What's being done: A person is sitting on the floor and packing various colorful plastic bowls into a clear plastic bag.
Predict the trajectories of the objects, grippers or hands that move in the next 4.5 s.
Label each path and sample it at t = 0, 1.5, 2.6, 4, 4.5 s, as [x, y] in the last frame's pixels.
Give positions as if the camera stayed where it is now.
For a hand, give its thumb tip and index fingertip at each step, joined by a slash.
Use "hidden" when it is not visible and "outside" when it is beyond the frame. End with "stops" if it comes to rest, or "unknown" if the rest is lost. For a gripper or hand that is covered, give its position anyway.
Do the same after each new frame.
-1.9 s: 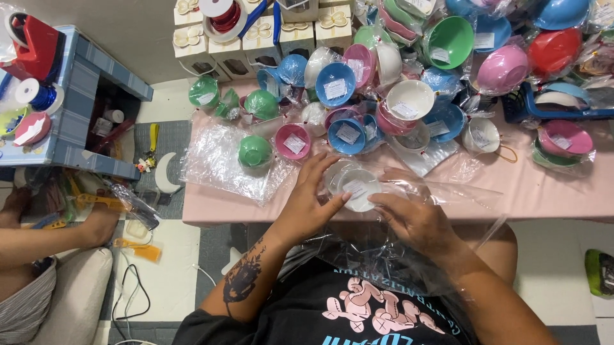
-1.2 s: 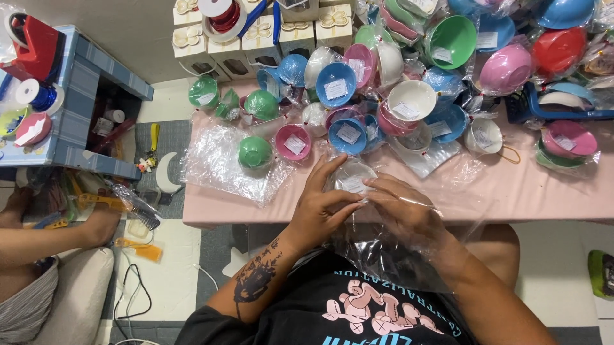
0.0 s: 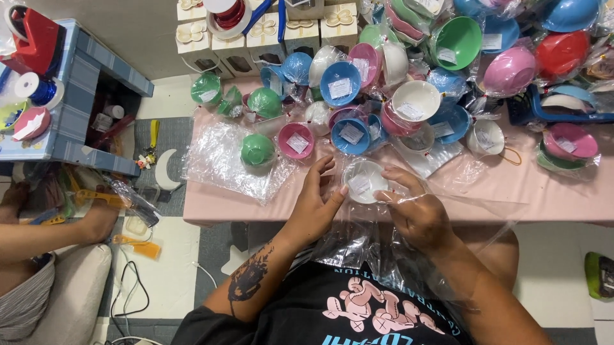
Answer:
small white wrapped bowl: [365, 182] [351, 179] [354, 179] [350, 174] [349, 174]
left hand: [348, 187]/[331, 155] [355, 191]/[345, 151] [353, 190]/[351, 157] [325, 220]/[333, 210] [334, 178]/[320, 153]
right hand: [382, 199]/[375, 196] [361, 196]/[367, 172] [358, 195]/[365, 167] [354, 200]/[336, 184] [360, 193]/[348, 184]

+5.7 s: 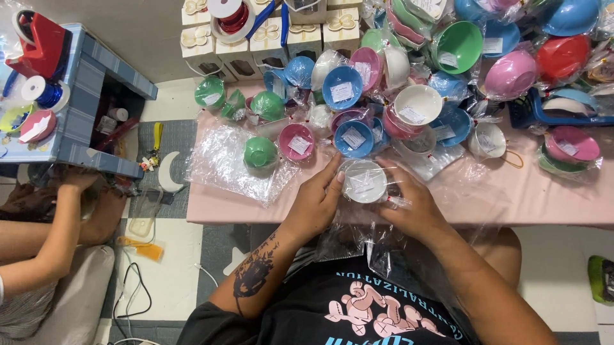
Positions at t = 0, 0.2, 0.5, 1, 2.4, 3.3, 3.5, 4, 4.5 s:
small white wrapped bowl: [364, 181] [363, 181] [359, 179] [358, 178] [355, 176] [351, 171] [351, 170] [354, 175] [355, 175]
left hand: [341, 174]/[341, 152] [339, 175]/[339, 154] [341, 175]/[343, 155] [343, 175]/[343, 153] [352, 189]/[353, 159] [356, 185]/[355, 155] [350, 180]/[350, 147] [357, 187]/[354, 152] [357, 189]/[354, 152]
right hand: [376, 208]/[379, 168] [370, 211]/[381, 165] [361, 200]/[371, 160] [356, 199]/[358, 167] [357, 195]/[366, 157] [373, 180]/[372, 161] [376, 177]/[376, 160] [373, 185]/[373, 167] [454, 214]/[438, 196]

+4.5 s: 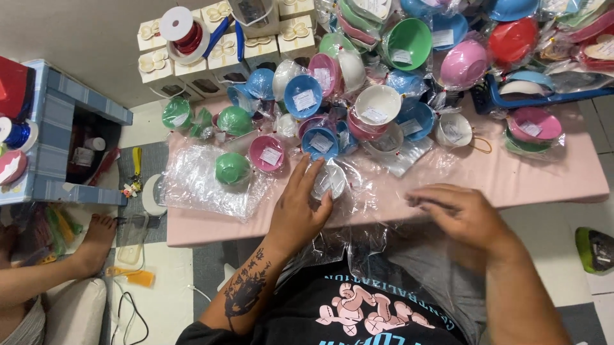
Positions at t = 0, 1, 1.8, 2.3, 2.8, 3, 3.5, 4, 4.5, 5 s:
small white wrapped bowl: [454, 130] [495, 151] [424, 216] [434, 206] [456, 198] [489, 200] [461, 206] [414, 211] [385, 200] [364, 199]
right hand: [429, 208]/[412, 191] [493, 174]/[501, 141] [436, 240]/[425, 220] [445, 228]/[439, 210] [472, 220]/[464, 198] [505, 218]/[489, 203] [484, 212]/[450, 209] [435, 212]/[419, 217] [403, 219]/[404, 206] [381, 215]/[379, 204]

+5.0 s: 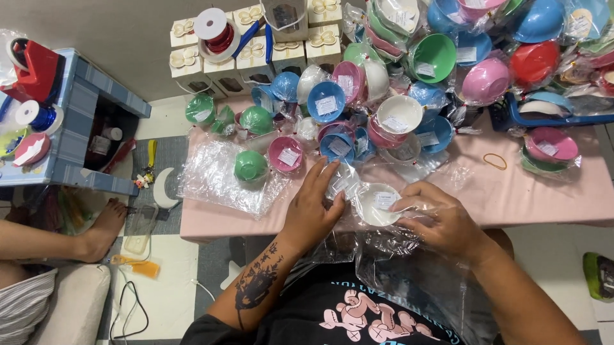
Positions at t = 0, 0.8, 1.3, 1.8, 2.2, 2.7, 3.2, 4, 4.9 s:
small white wrapped bowl: [379, 204] [366, 188] [361, 185] [359, 185] [352, 184] [348, 183] [347, 183] [347, 184] [343, 179]
left hand: [342, 195]/[338, 162] [344, 200]/[347, 162] [374, 198]/[377, 195] [368, 192]/[372, 174] [326, 187]/[318, 158] [325, 180]/[328, 162] [325, 179]/[327, 152] [321, 189]/[324, 165] [338, 192]/[324, 155]
right hand: [394, 221]/[392, 210] [378, 210]/[385, 177] [371, 205]/[374, 176] [368, 203]/[382, 181] [367, 203]/[383, 185] [361, 201]/[371, 190] [360, 199]/[358, 195] [355, 203]/[349, 193] [351, 208]/[342, 187]

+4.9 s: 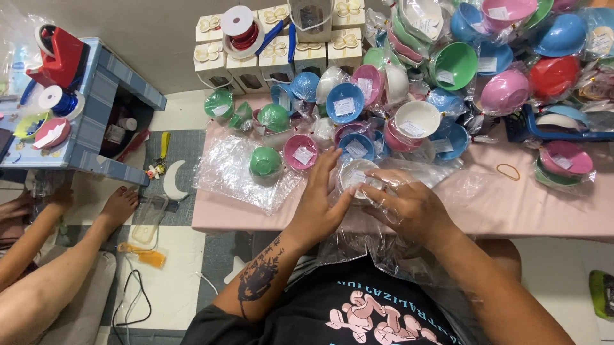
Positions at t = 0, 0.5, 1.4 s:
clear plastic bag: [403, 220] [400, 223] [409, 232]
small white wrapped bowl: [359, 178] [359, 180] [379, 193]
left hand: [354, 191]/[343, 154] [323, 233]/[322, 196] [327, 233]/[329, 196]
right hand: [364, 207]/[357, 186] [367, 202]/[357, 188] [402, 223]/[392, 219]

